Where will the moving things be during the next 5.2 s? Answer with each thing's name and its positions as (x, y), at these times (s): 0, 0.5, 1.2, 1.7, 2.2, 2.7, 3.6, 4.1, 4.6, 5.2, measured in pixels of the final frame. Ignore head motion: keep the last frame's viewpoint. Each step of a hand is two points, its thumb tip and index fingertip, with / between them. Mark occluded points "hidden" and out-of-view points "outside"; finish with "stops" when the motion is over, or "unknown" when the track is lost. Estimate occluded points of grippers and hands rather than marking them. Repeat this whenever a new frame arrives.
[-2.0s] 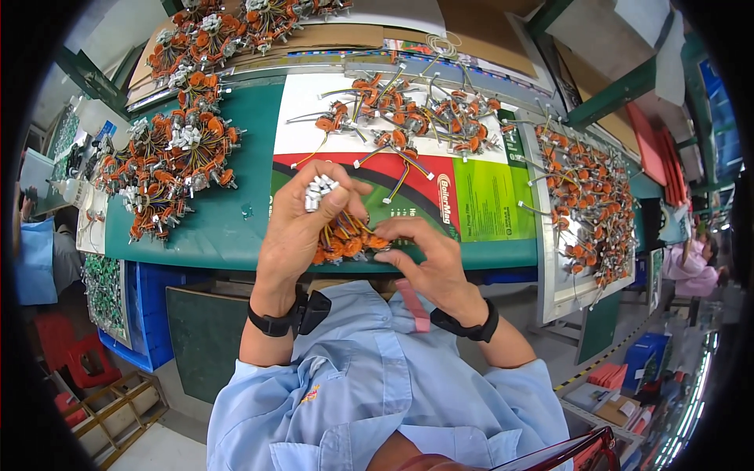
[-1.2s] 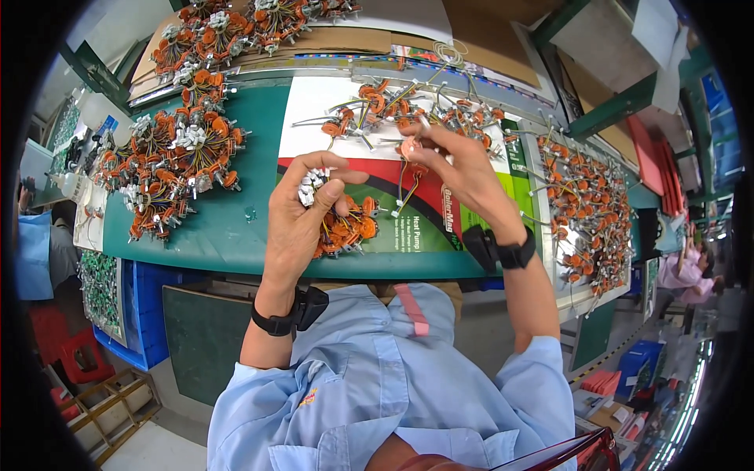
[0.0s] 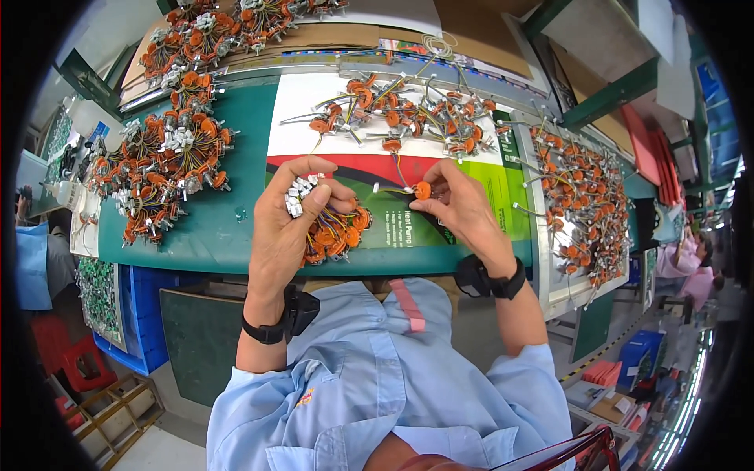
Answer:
bundle of orange potentiometers with wires and white plugs: (328, 221) (347, 229) (329, 206) (332, 209) (279, 217) (297, 211) (306, 214) (293, 211) (312, 210) (313, 211)
orange potentiometer with wire lead: (422, 190) (384, 236) hidden hidden hidden hidden hidden hidden hidden hidden
orange potentiometer with wire lead: (391, 145) (391, 145) (412, 177) (377, 207) hidden hidden hidden hidden hidden hidden
orange potentiometer with wire lead: (318, 125) (318, 125) (318, 125) (318, 125) (318, 125) (351, 122) (353, 209) hidden hidden hidden
orange potentiometer with wire lead: hidden hidden hidden hidden hidden (352, 137) (352, 137) (348, 138) (347, 198) hidden
left hand: (328, 182)/(329, 164) (358, 200)/(362, 181) (323, 170)/(323, 160) (344, 182)/(340, 161) (266, 176)/(271, 159) (292, 170)/(291, 150) (318, 179)/(321, 167) (284, 165)/(291, 156) (316, 170)/(313, 148) (295, 168)/(299, 158)
right hand: (415, 205)/(429, 183) (370, 258)/(394, 233) (415, 187)/(412, 168) (374, 224)/(384, 202) (344, 144)/(335, 129) (356, 112)/(351, 108) (351, 203)/(364, 217) (351, 138)/(347, 132) (363, 192)/(363, 182) (404, 176)/(401, 156)

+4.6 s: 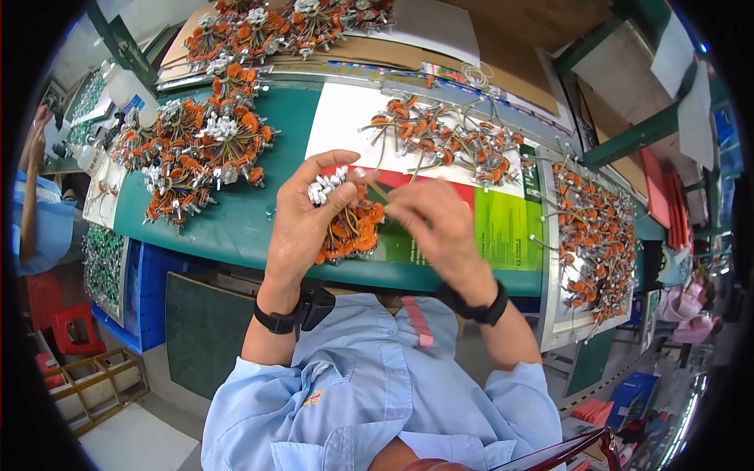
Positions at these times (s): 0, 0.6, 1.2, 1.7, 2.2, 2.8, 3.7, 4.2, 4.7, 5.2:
bundle of orange potentiometers with wires and white plugs: (346, 219) (350, 220) (366, 222) (370, 221) (376, 223) (370, 229) (382, 224) (383, 222) (379, 207) (381, 210)
orange potentiometer with wire lead: hidden hidden hidden (496, 185) (428, 222) hidden hidden hidden hidden hidden
orange potentiometer with wire lead: hidden hidden hidden (452, 150) (452, 150) (440, 148) (434, 230) (419, 228) hidden hidden
orange potentiometer with wire lead: hidden hidden hidden hidden (462, 154) (462, 154) (462, 154) (462, 154) (456, 160) (427, 212)
left hand: (356, 182)/(354, 161) (339, 177)/(342, 168) (372, 181)/(374, 171) (375, 181)/(377, 169) (389, 189)/(388, 160) (377, 188)/(379, 176) (399, 199)/(393, 161) (389, 194)/(395, 180) (385, 172)/(387, 160) (393, 181)/(395, 159)
right hand: (395, 209)/(397, 199) (434, 199)/(433, 179) (447, 157)/(453, 148) (510, 180)/(504, 174) (440, 224)/(431, 211) (442, 144)/(440, 128) (409, 252)/(436, 222) (399, 248)/(416, 216) (467, 157)/(456, 151) (420, 218)/(422, 206)

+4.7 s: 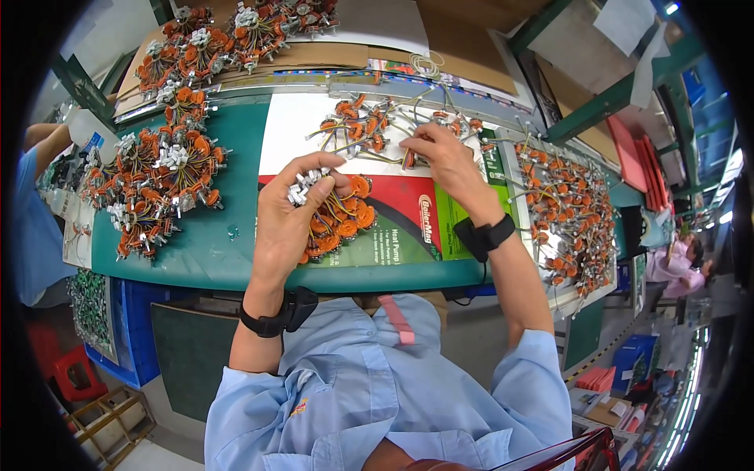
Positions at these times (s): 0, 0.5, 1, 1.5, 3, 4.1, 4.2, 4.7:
bundle of orange potentiometers with wires and white plugs: (333, 213) (336, 216) (325, 221) (325, 214) (353, 214) (349, 225) (342, 233) (334, 232)
orange potentiometer with wire lead: (410, 154) (376, 214) (370, 215) hidden hidden hidden hidden hidden
left hand: (334, 177)/(336, 164) (344, 185)/(344, 162) (327, 186)/(329, 169) (328, 180)/(326, 156) (359, 181)/(363, 160) (368, 199)/(353, 157) (363, 202)/(355, 151) (352, 209)/(355, 147)
right hand: (424, 149)/(412, 144) (378, 218)/(378, 206) (404, 190)/(397, 177) (401, 173)/(410, 148) (428, 191)/(440, 179) (392, 205)/(371, 165) (353, 216)/(336, 179) (337, 222)/(323, 178)

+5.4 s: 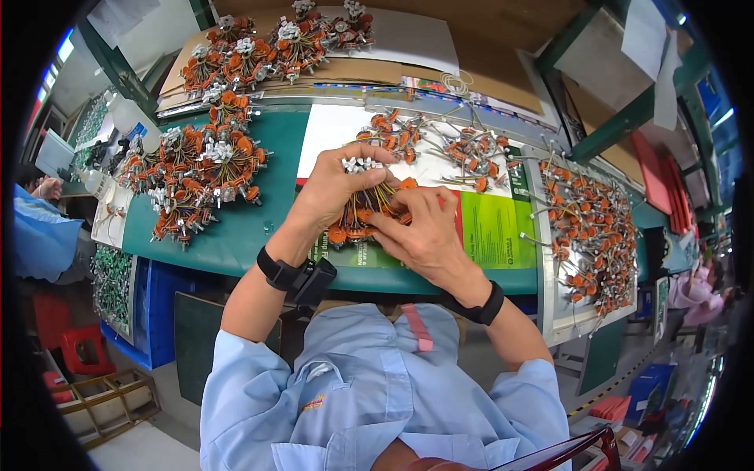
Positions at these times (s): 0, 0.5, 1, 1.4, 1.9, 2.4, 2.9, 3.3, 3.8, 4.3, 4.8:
bundle of orange potentiometers with wires and white plugs: (368, 205) (404, 201) (408, 205) (405, 210) (398, 209) (397, 214) (395, 211) (398, 220) (395, 222) (402, 205) (404, 222)
pale rubber band: hidden hidden (465, 84) (524, 68) (432, 197) (396, 219) (400, 212) (404, 205) (398, 195) (391, 185) (384, 174)
left hand: (385, 173)/(388, 161) (410, 189)/(417, 182) (411, 195)/(420, 189) (412, 191)/(418, 186) (409, 178)/(410, 164) (415, 193)/(402, 151) (416, 205)/(409, 156) (439, 172)/(452, 140) (447, 176)/(457, 164) (416, 171)/(423, 161) (372, 139)/(372, 174)
right hand: (388, 234)/(374, 219) (497, 73)/(496, 64) (467, 89)/(471, 86) (543, 67)/(526, 65) (416, 201)/(424, 174) (380, 225)/(389, 205) (389, 215)/(396, 188) (392, 211)/(401, 196) (404, 207)/(400, 186) (409, 201)/(399, 173) (397, 221)/(390, 209)

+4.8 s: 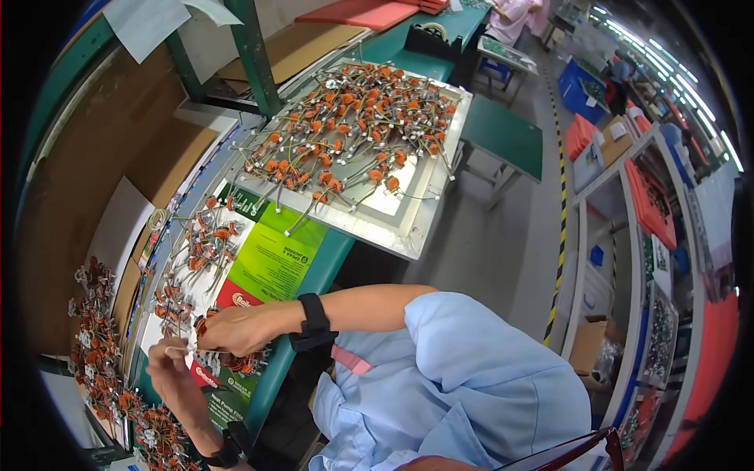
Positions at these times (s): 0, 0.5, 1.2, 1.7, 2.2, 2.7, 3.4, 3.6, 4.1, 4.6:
pale rubber band: (180, 350) (192, 367) (198, 353) (198, 343) (208, 334) (197, 320) hidden hidden hidden hidden
left hand: (146, 358)/(175, 362) (182, 395)/(180, 364) (216, 353)/(189, 330) (196, 342)/(193, 327) (189, 345)/(193, 338) (189, 347)/(195, 346) (146, 373)/(155, 361) (162, 389)/(172, 381) (166, 353)/(171, 339) (199, 364)/(176, 314)
right hand: (226, 349)/(216, 348) (224, 336)/(211, 331) (218, 361)/(215, 348) (214, 357)/(212, 345) (206, 322)/(204, 314) (205, 315)/(186, 312) (217, 360)/(217, 344) (219, 352)/(213, 340) (218, 356)/(207, 334) (213, 357)/(217, 343)

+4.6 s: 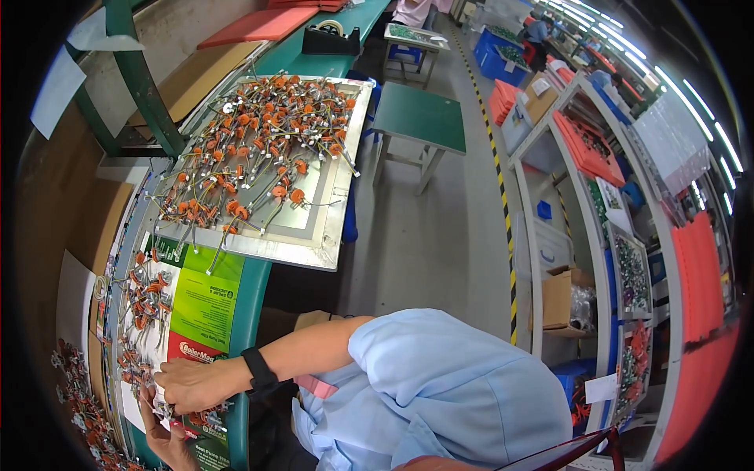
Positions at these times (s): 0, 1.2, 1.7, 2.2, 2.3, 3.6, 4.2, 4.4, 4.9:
bundle of orange potentiometers with wires and white plugs: (192, 407) (202, 404) (201, 404) (205, 396) (206, 394) (211, 414) (201, 417) (205, 414) (192, 413)
pale rubber band: hidden (185, 390) (179, 413) (177, 400) (175, 401) (194, 414) hidden hidden hidden
left hand: (171, 427)/(137, 384) (192, 405)/(187, 398) (158, 429)/(167, 415) (166, 397)/(174, 411) (168, 398)/(182, 412) (206, 421)/(184, 395) (172, 432)/(142, 419) (199, 469)/(189, 452) (203, 426)/(195, 408)
right hand: (184, 415)/(183, 401) (200, 405)/(160, 387) (200, 402)/(183, 395) (212, 387)/(192, 387) (207, 384)/(193, 384) (208, 400)/(203, 395) (193, 409)/(174, 396) (200, 416)/(179, 407) (223, 414)/(199, 413)

